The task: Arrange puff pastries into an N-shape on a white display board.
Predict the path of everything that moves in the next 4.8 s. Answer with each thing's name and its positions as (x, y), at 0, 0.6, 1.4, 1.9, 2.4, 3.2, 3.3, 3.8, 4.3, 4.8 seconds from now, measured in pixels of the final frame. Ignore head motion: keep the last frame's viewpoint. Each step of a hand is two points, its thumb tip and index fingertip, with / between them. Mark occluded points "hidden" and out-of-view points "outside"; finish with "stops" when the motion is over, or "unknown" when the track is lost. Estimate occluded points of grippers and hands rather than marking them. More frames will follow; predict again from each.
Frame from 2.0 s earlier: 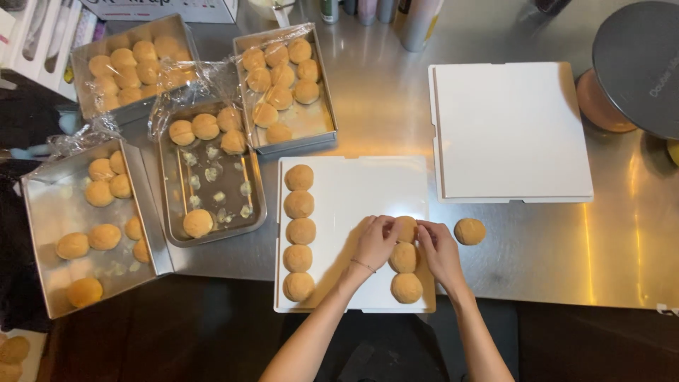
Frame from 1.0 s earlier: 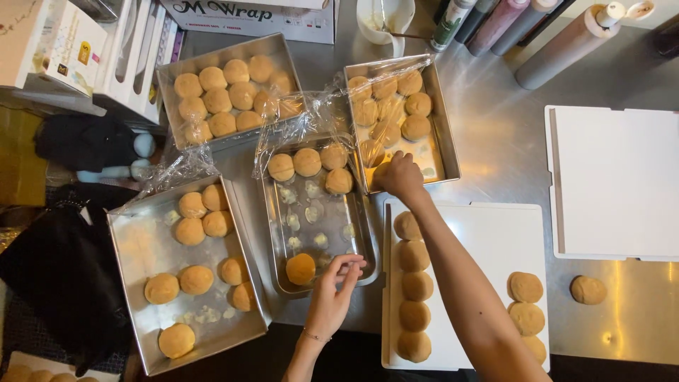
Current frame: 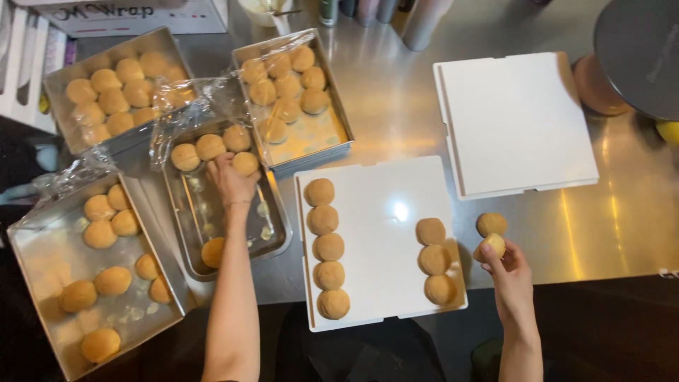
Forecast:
round golden puff pastry: (492, 247) (476, 202) (456, 201) (425, 176) (429, 175) (425, 174) (425, 175) (413, 172) (306, 185) (223, 209)
round golden puff pastry: (244, 163) (429, 194) (427, 203) stops
round golden puff pastry: (490, 224) (490, 224) (490, 224) (490, 224) (490, 224) (490, 224) (490, 224) (490, 224) (506, 211) (259, 223)
left hand: (257, 171)/(229, 156) (446, 196)/(417, 192) (414, 194)/(413, 191) (419, 211)/(416, 205) (420, 187)/(415, 178) (420, 180)/(411, 171) (419, 180)/(411, 173) (435, 181)/(417, 162) (324, 189)/(299, 180) (205, 213)/(187, 201)
right hand: (487, 247)/(493, 239) (476, 204)/(470, 199) (457, 201)/(449, 200) (416, 188)/(433, 163) (449, 169)/(444, 166) (445, 165)/(437, 165) (447, 163)/(437, 162) (528, 215)/(524, 208) (487, 218)/(512, 208) (261, 233)/(258, 210)

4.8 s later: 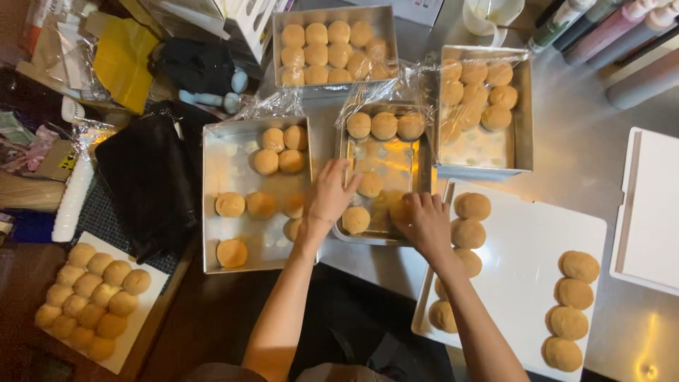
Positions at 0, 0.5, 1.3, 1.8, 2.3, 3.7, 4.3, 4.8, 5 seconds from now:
round golden puff pastry: (231, 253) (231, 253) (231, 253) (231, 253) (231, 253) (594, 232) (580, 225) (585, 227) (585, 229)
left hand: (360, 181)/(349, 165) (205, 218)/(200, 212) (276, 235)/(262, 224) (310, 247)/(290, 222) (186, 234)/(178, 235) (595, 249)/(595, 216) (573, 210)/(562, 207) (577, 220)/(571, 216) (578, 219)/(575, 216)
right hand: (400, 220)/(408, 199) (360, 229)/(369, 203) (349, 216)/(350, 207) (357, 222)/(358, 214) (362, 217)/(362, 210) (630, 243)/(627, 231) (614, 234)/(604, 224) (608, 234)/(604, 223) (594, 234)/(607, 219)

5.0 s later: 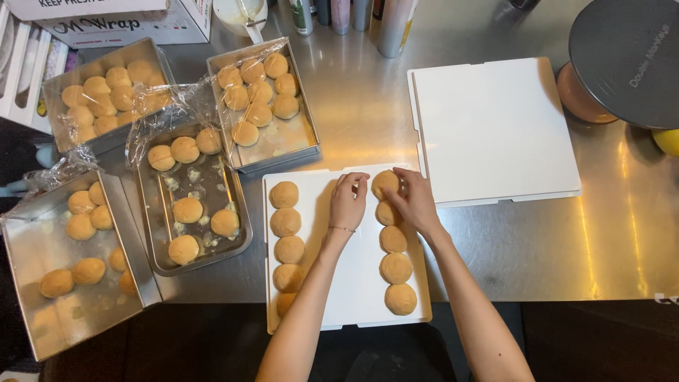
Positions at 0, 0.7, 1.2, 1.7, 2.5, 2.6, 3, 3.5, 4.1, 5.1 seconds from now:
round golden puff pastry: (385, 185) (378, 189) (384, 186) (414, 178) (370, 194) (368, 194) (424, 180) stops
left hand: (364, 180)/(367, 178) (255, 312)/(274, 299) (353, 214)/(351, 196) (369, 211)/(373, 184) (214, 271)/(236, 245) (202, 273)/(223, 247) (198, 200)/(203, 180) (580, 328)/(598, 321) outside outside
right hand: (389, 187)/(398, 169) (376, 196)/(384, 174) (382, 187)/(394, 168) (420, 175)/(416, 168) (376, 197)/(384, 172) (376, 197)/(384, 171) (473, 215)/(463, 207) outside outside outside

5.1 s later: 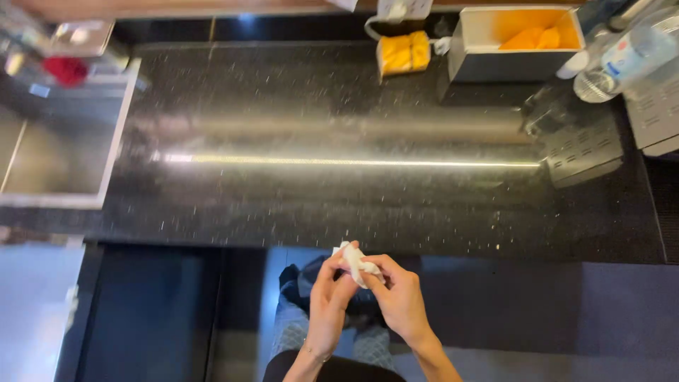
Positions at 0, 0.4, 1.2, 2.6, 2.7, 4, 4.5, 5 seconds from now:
white paper tissue: (355, 263) (281, 357) outside hidden hidden hidden hidden hidden
left hand: (349, 274)/(347, 257) (307, 376)/(279, 348) outside outside outside outside outside outside
right hand: (362, 268)/(361, 257) (317, 342)/(319, 336) outside/(308, 377) outside outside outside outside outside

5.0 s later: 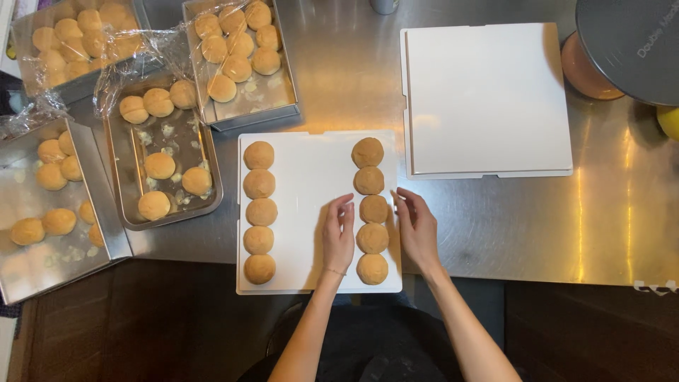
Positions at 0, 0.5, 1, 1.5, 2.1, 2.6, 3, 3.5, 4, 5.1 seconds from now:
round golden puff pastry: (159, 166) (159, 166) (159, 166) (159, 166) (159, 166) (159, 166) (159, 166) (159, 166) (159, 166) (187, 164)
round golden puff pastry: (367, 153) (367, 153) (367, 153) (365, 152) (365, 152) (386, 145) stops
left hand: (352, 206)/(351, 195) (353, 187)/(355, 176) (349, 197)/(346, 186) (327, 256)/(323, 242) (298, 277)/(291, 263) (257, 269)/(261, 245) (238, 264)/(243, 250) (250, 270)/(259, 266) (201, 285)/(207, 274) (40, 240)/(39, 231)
right hand: (397, 201)/(397, 188) (393, 181)/(390, 166) (389, 171)/(391, 157) (355, 158)/(373, 136) (361, 150)/(375, 128) (349, 178)/(357, 156) (339, 274)/(335, 268) (402, 286)/(388, 294) (269, 221)/(268, 203) (190, 176)/(176, 159)

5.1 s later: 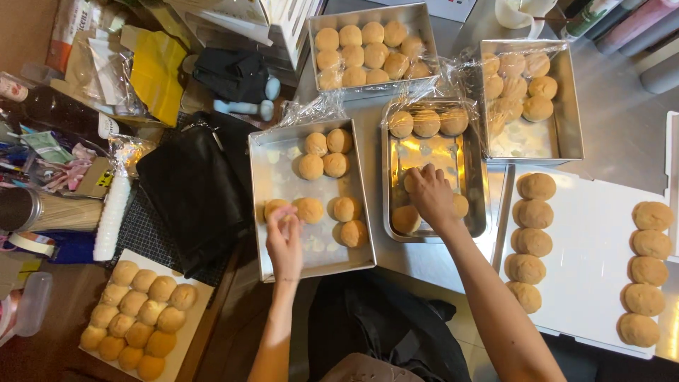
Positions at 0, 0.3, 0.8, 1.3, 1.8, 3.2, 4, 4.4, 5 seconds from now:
round golden puff pastry: (415, 179) (431, 181) (597, 267) (599, 254) (595, 240) (588, 243) stops
round golden puff pastry: (345, 208) (345, 208) (337, 204) (561, 198) (565, 215) hidden (574, 213) stops
round golden puff pastry: (310, 167) (310, 167) (310, 167) (310, 167) (310, 167) (310, 167) (310, 167) (320, 163) (412, 192)
left hand: (296, 218)/(291, 208) (331, 208)/(323, 196) (344, 214)/(329, 192) (548, 214)/(540, 177) (552, 228)/(566, 202) (541, 260)/(581, 236) (295, 224)/(291, 193) (329, 178)/(311, 151) (426, 203)/(401, 184)
right hand: (414, 191)/(410, 172) (421, 191)/(439, 169) (575, 267)/(601, 258) (572, 255)/(607, 240) (563, 249)/(604, 224) (591, 279)/(595, 264) (464, 224)/(467, 208) (412, 215)/(410, 199) (509, 266)/(526, 244)

